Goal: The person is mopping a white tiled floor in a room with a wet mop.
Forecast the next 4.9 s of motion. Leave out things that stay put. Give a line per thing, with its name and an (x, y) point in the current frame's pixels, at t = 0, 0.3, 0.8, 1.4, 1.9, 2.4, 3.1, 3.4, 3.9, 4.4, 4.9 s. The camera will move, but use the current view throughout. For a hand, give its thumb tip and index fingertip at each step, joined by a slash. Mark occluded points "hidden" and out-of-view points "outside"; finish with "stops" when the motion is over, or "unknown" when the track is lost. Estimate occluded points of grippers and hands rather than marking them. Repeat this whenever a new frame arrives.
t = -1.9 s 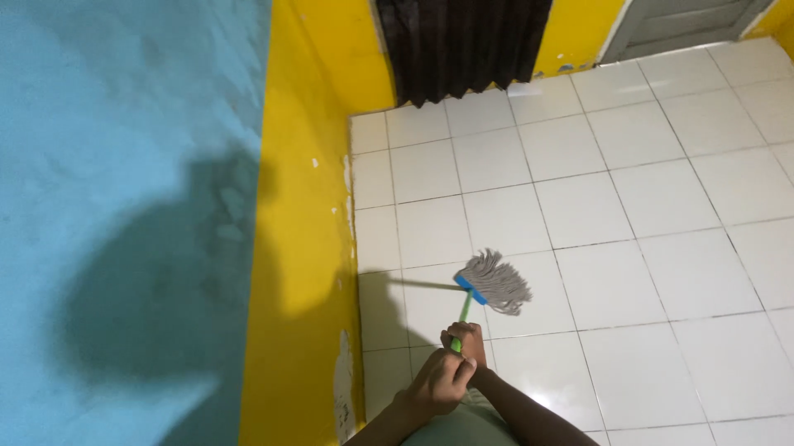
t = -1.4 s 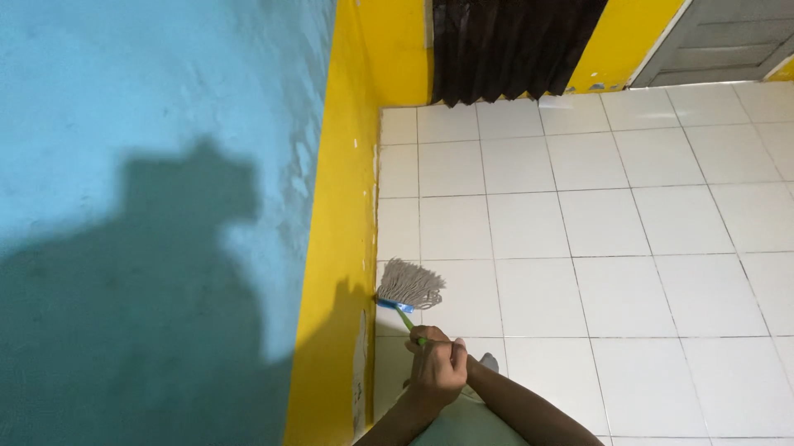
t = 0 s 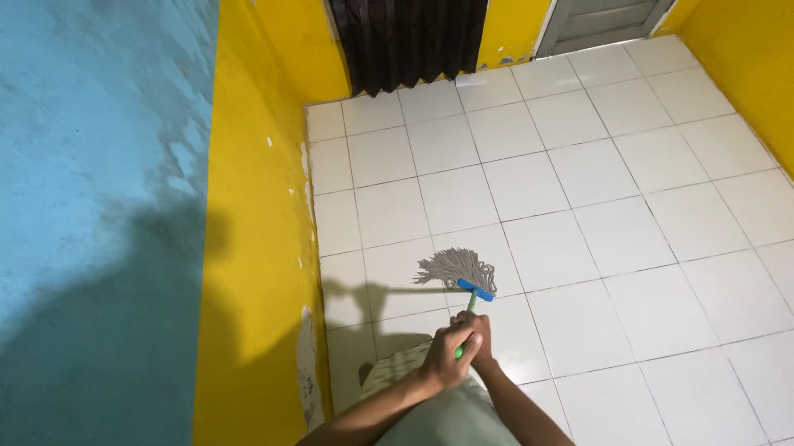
string mop with green handle and blue head: (473, 289) (469, 290) (391, 308) (348, 352) (421, 343) (510, 331) (422, 345) (363, 363) (355, 413) (435, 398) (518, 403)
left hand: (477, 335)/(475, 340) (458, 359)/(453, 373) (415, 369)/(414, 378) (380, 372)/(379, 390) (480, 372)/(466, 393) (484, 389)/(471, 400) (425, 424)/(416, 441) (392, 435)/outside outside outside outside
right hand: (449, 321)/(453, 326) (441, 334)/(450, 343) (388, 346)/(394, 338) (394, 359)/(391, 365) (461, 353)/(456, 354) (468, 369)/(472, 367) (405, 383)/(414, 388) (364, 398)/(372, 395) (382, 440)/(381, 433) (472, 414)/(464, 418) (478, 434)/(482, 445)

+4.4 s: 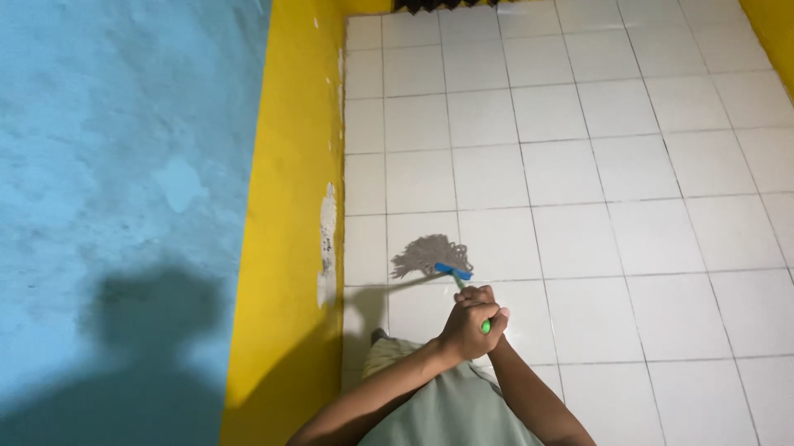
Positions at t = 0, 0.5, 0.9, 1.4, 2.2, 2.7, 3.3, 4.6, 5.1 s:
string mop with green handle and blue head: (450, 269) (524, 283) (477, 291) (361, 285) (441, 332) (515, 367) (416, 339) (555, 438) (504, 445)
left hand: (505, 315)/(492, 325) (497, 345)/(481, 356) (472, 365)/(449, 379) (409, 365)/(406, 379) (460, 405)/(449, 420) (480, 428)/(464, 444) (433, 432)/outside outside outside
right hand: (479, 294)/(472, 298) (481, 318)/(484, 327) (447, 323)/(453, 331) (364, 334)/(371, 329) (430, 367)/(436, 371) (461, 396)/(469, 393) (399, 380)/(407, 387) outside outside

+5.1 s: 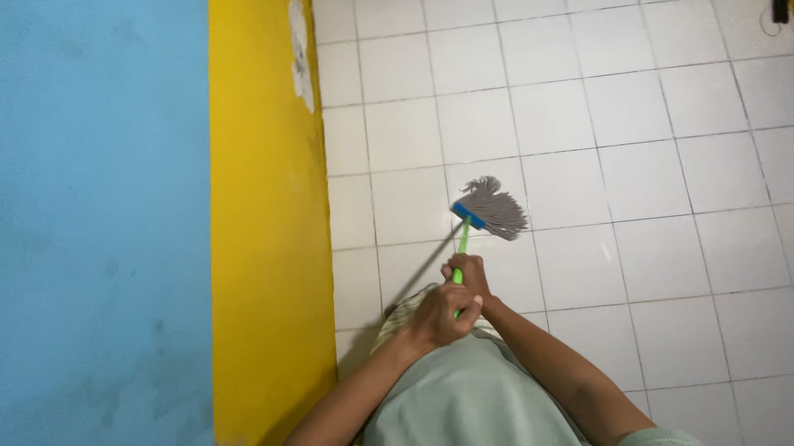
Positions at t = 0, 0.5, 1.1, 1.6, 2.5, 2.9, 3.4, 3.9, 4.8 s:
string mop with green handle and blue head: (470, 217) (355, 210) (446, 227) (534, 229) (422, 217) (336, 192) (368, 198) (454, 207) (419, 212)
left hand: (476, 301)/(462, 321) (402, 268)/(396, 287) (465, 282)/(451, 297) (525, 287)/(515, 314) (389, 235)/(394, 263) (341, 231)/(348, 247) (370, 225)/(375, 244) (405, 212)/(416, 239) (434, 245)/(440, 265)
right hand: (444, 270)/(454, 273) (366, 267)/(375, 266) (430, 271)/(433, 266) (494, 274)/(500, 275) (385, 249)/(391, 249) (332, 249)/(344, 249) (368, 257)/(374, 252) (414, 238)/(418, 235) (403, 254)/(411, 253)

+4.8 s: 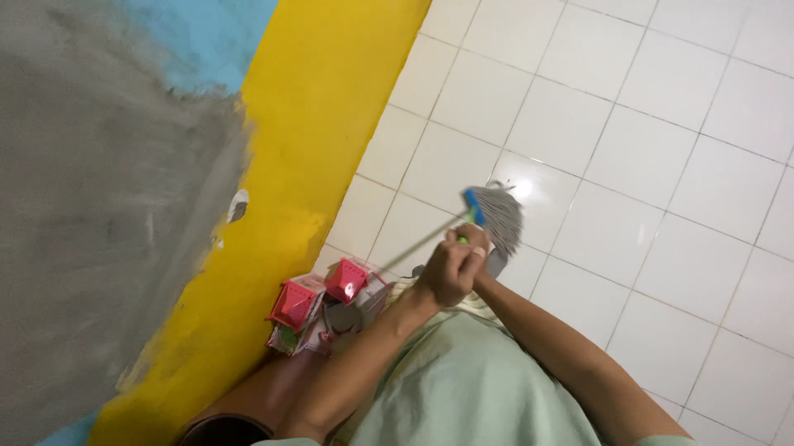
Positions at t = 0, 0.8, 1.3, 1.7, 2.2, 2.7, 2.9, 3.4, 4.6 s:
string mop with green handle and blue head: (478, 208) (428, 220) (581, 269) (613, 301) (510, 272) (371, 228) (370, 227) (450, 258) (520, 301)
left hand: (478, 253)/(476, 273) (449, 265)/(447, 288) (536, 304)/(525, 314) (545, 305)/(528, 322) (509, 321)/(487, 336) (423, 306)/(424, 320) (414, 311)/(413, 328) (468, 321)/(459, 337) (500, 337)/(494, 355)
right hand: (444, 239)/(453, 242) (426, 261)/(437, 263) (516, 288)/(522, 284) (527, 296)/(535, 294) (472, 293)/(478, 292) (389, 283)/(392, 277) (383, 282)/(388, 276) (447, 299)/(454, 300) (488, 330)/(486, 319)

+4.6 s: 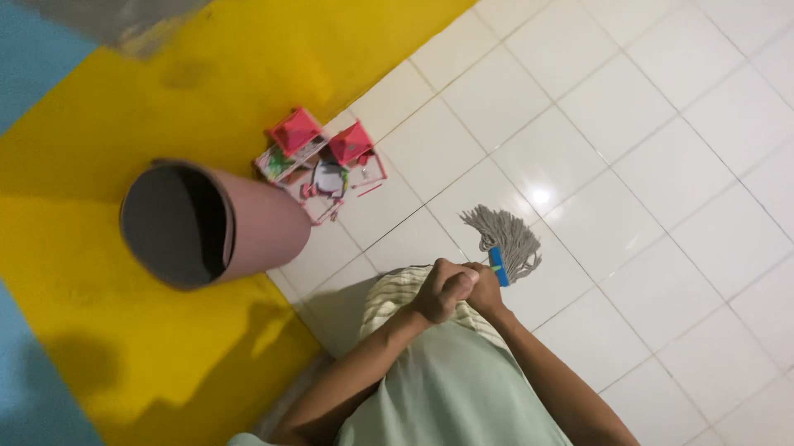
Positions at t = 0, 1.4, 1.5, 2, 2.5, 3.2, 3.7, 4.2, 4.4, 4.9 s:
string mop with green handle and blue head: (499, 263) (412, 175) (424, 171) (469, 155) (483, 166) (396, 171) (415, 168) (508, 184) (514, 194) (455, 173)
left hand: (470, 278)/(455, 293) (441, 194)/(433, 195) (448, 192)/(449, 209) (465, 181)/(461, 212) (439, 180)/(433, 215) (394, 229)/(410, 244) (403, 186)/(420, 217) (488, 201)/(474, 226) (477, 208)/(460, 233) (434, 187)/(424, 212)
right hand: (454, 280)/(457, 270) (417, 229)/(418, 226) (422, 226)/(425, 223) (452, 209)/(458, 204) (443, 209)/(448, 205) (385, 235)/(398, 230) (412, 223)/(415, 218) (470, 224)/(471, 223) (469, 224)/(474, 226) (420, 201)/(423, 203)

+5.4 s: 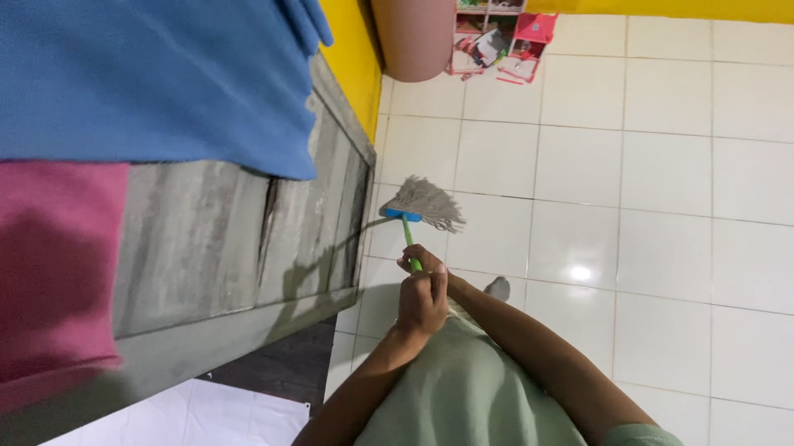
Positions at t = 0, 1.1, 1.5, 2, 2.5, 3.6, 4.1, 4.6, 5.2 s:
string mop with green handle and blue head: (404, 214) (486, 248) (524, 245) (492, 247) (408, 237) (553, 279) (529, 291) (374, 316) (447, 439)
left hand: (443, 269)/(442, 295) (513, 309)/(490, 326) (514, 309)/(489, 320) (495, 310)/(472, 334) (464, 296)/(452, 321) (512, 336)/(490, 344) (496, 306)/(480, 330) (538, 376)/(509, 384) outside
right hand: (401, 263)/(404, 256) (472, 294)/(480, 295) (487, 278)/(494, 285) (462, 280)/(468, 287) (413, 288)/(425, 289) (490, 303)/(496, 307) (471, 289)/(478, 289) (403, 309)/(405, 306) (437, 402)/(429, 409)

